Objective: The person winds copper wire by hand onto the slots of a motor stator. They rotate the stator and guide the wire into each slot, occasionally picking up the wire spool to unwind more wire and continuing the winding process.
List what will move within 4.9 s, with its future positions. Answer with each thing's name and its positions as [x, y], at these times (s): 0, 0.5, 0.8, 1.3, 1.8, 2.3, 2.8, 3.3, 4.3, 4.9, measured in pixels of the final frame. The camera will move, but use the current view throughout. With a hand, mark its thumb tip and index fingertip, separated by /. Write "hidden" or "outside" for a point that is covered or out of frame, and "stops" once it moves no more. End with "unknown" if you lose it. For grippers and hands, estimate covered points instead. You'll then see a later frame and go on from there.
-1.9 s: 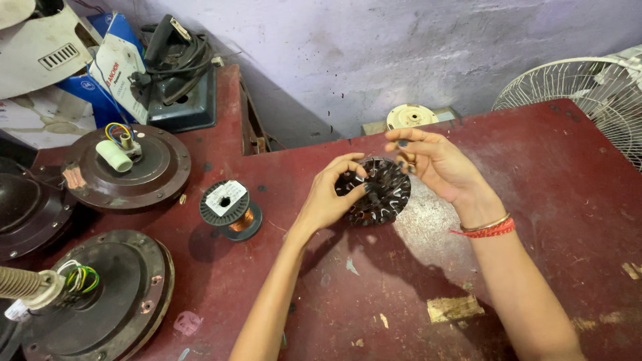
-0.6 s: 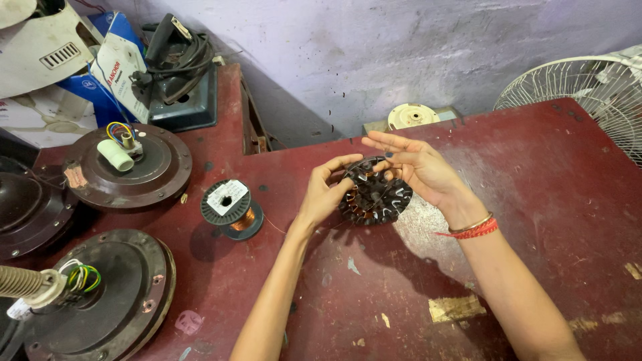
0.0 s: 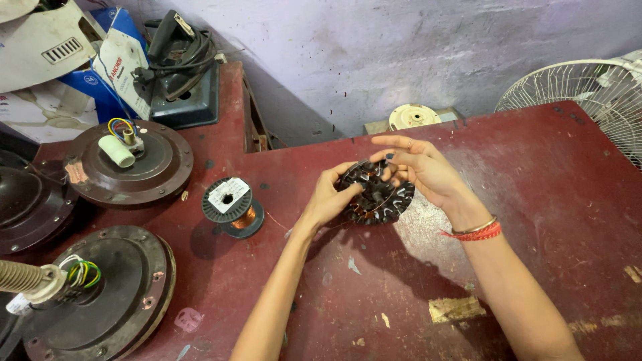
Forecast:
left hand: [360, 186]/[365, 169] [363, 187]/[369, 177] [364, 187]/[369, 175] [363, 190]/[362, 165] [379, 186]/[361, 157] [364, 175]/[359, 155] [368, 182]/[357, 145] [351, 173]/[350, 146] [353, 181]/[361, 151] [357, 187]/[361, 152]
right hand: [393, 158]/[376, 143] [390, 165]/[380, 151] [385, 172]/[376, 156] [395, 195]/[373, 152] [401, 213]/[356, 165] [383, 242]/[338, 220] [375, 219]/[345, 200] [383, 163]/[369, 157] [388, 154]/[375, 124] [385, 163]/[370, 131]

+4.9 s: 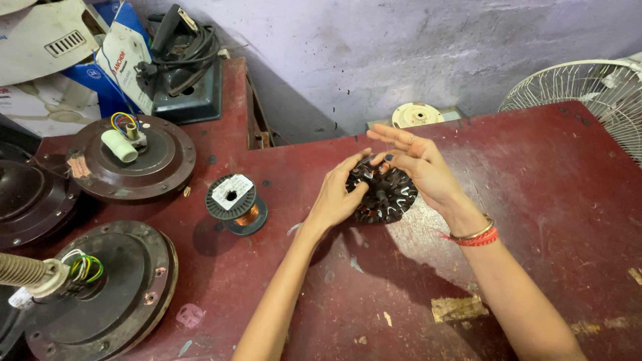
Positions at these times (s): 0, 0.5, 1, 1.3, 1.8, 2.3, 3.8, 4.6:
left hand: [362, 185]/[366, 150] [361, 185]/[364, 150] [366, 188]/[371, 178] [364, 182]/[370, 173] [370, 184]/[372, 173] [357, 169]/[366, 164] [363, 175]/[364, 143] [366, 176]/[367, 152]
right hand: [391, 161]/[376, 128] [392, 160]/[375, 131] [394, 157]/[379, 139] [394, 153]/[386, 142] [390, 170]/[377, 158] [385, 186]/[373, 176] [388, 158]/[382, 159] [392, 150]/[378, 149]

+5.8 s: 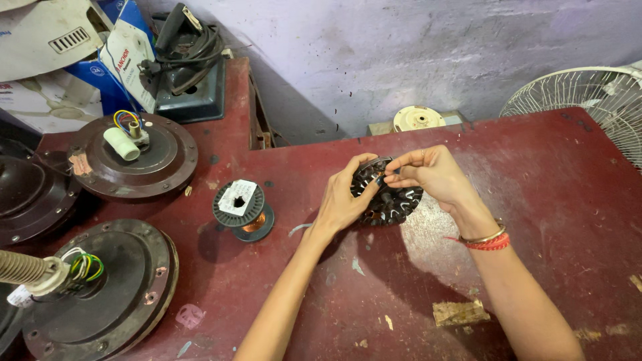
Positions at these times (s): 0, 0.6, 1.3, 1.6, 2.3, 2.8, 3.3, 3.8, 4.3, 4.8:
left hand: [376, 181]/[373, 155] [379, 183]/[374, 157] [374, 186]/[372, 157] [376, 187]/[372, 157] [376, 189]/[373, 162] [375, 188]/[372, 163] [375, 187]/[370, 171] [371, 180]/[378, 178] [361, 168]/[366, 156] [374, 173]/[372, 162]
right hand: [401, 171]/[390, 169] [398, 168]/[390, 166] [404, 253]/[381, 248] [412, 239]/[390, 240] [400, 199]/[391, 208] [401, 213]/[388, 221] [405, 206]/[385, 202] [414, 230]/[390, 237] [404, 244]/[385, 252] [399, 245]/[364, 257]

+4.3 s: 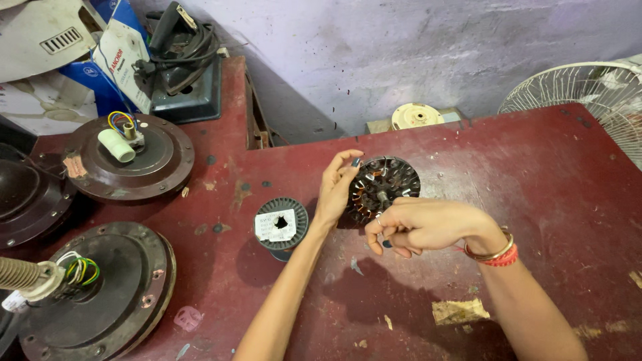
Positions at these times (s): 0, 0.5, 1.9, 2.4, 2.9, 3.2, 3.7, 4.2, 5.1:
left hand: [358, 168]/[363, 155] [371, 173]/[369, 161] [369, 171]/[370, 151] [369, 171]/[362, 159] [369, 171]/[370, 157] [368, 171]/[366, 153] [370, 176]/[369, 161] [371, 175]/[373, 169] [377, 193]/[375, 154]
right hand: [402, 244]/[383, 253] [397, 245]/[362, 257] [401, 170]/[377, 167] [407, 156]/[390, 152] [393, 165]/[375, 142] [389, 168]/[371, 142] [397, 166]/[385, 149] [394, 169]/[389, 156] [392, 215]/[379, 194]

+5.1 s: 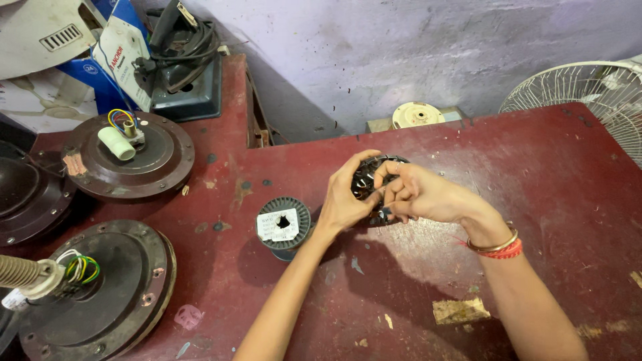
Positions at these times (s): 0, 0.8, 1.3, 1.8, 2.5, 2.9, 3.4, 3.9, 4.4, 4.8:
copper wire spool with white label: [285, 228] [285, 228] [285, 228] [285, 228] [303, 213] [257, 154] [211, 157] [250, 219] [216, 212] [211, 214]
left hand: [377, 191]/[376, 152] [370, 178]/[371, 146] [377, 178]/[369, 145] [376, 216]/[364, 154] [307, 230]/[294, 191] [225, 147]/[245, 145] [217, 151]/[183, 131] [229, 192]/[248, 167] [233, 218]/[215, 178] [334, 184]/[338, 151]
right hand: [392, 212]/[379, 192] [411, 263]/[386, 258] [425, 278]/[393, 270] [408, 254]/[393, 262] [405, 248]/[400, 252] [391, 223]/[378, 225] [406, 200]/[401, 197] [418, 190]/[411, 186] [414, 192]/[409, 187] [412, 217]/[405, 212]

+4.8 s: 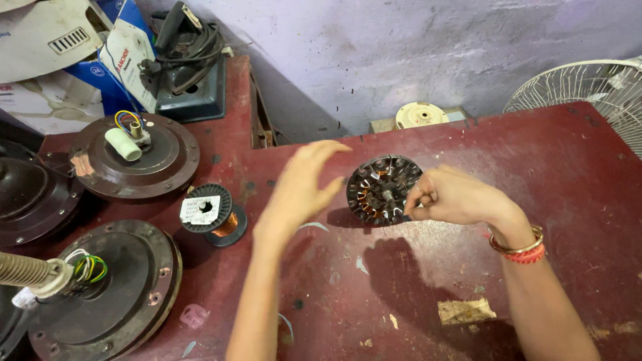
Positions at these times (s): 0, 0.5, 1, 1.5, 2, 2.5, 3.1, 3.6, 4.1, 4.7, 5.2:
left hand: [338, 184]/[343, 151] [392, 197]/[390, 144] [388, 185]/[381, 178] [377, 175]/[371, 173] [375, 171]/[368, 167] [372, 171]/[375, 151] [374, 171]/[368, 153] [372, 173]/[368, 155] [373, 172]/[365, 151] [382, 178]/[375, 165] [380, 179]/[375, 168]
right hand: [417, 217]/[410, 212] [403, 249]/[382, 227] [408, 226]/[428, 230] [420, 147]/[408, 143] [407, 163]/[381, 129] [404, 172]/[377, 133] [398, 175]/[371, 139] [398, 175]/[370, 139] [398, 174]/[371, 140] [408, 161]/[399, 144] [405, 164]/[402, 152]

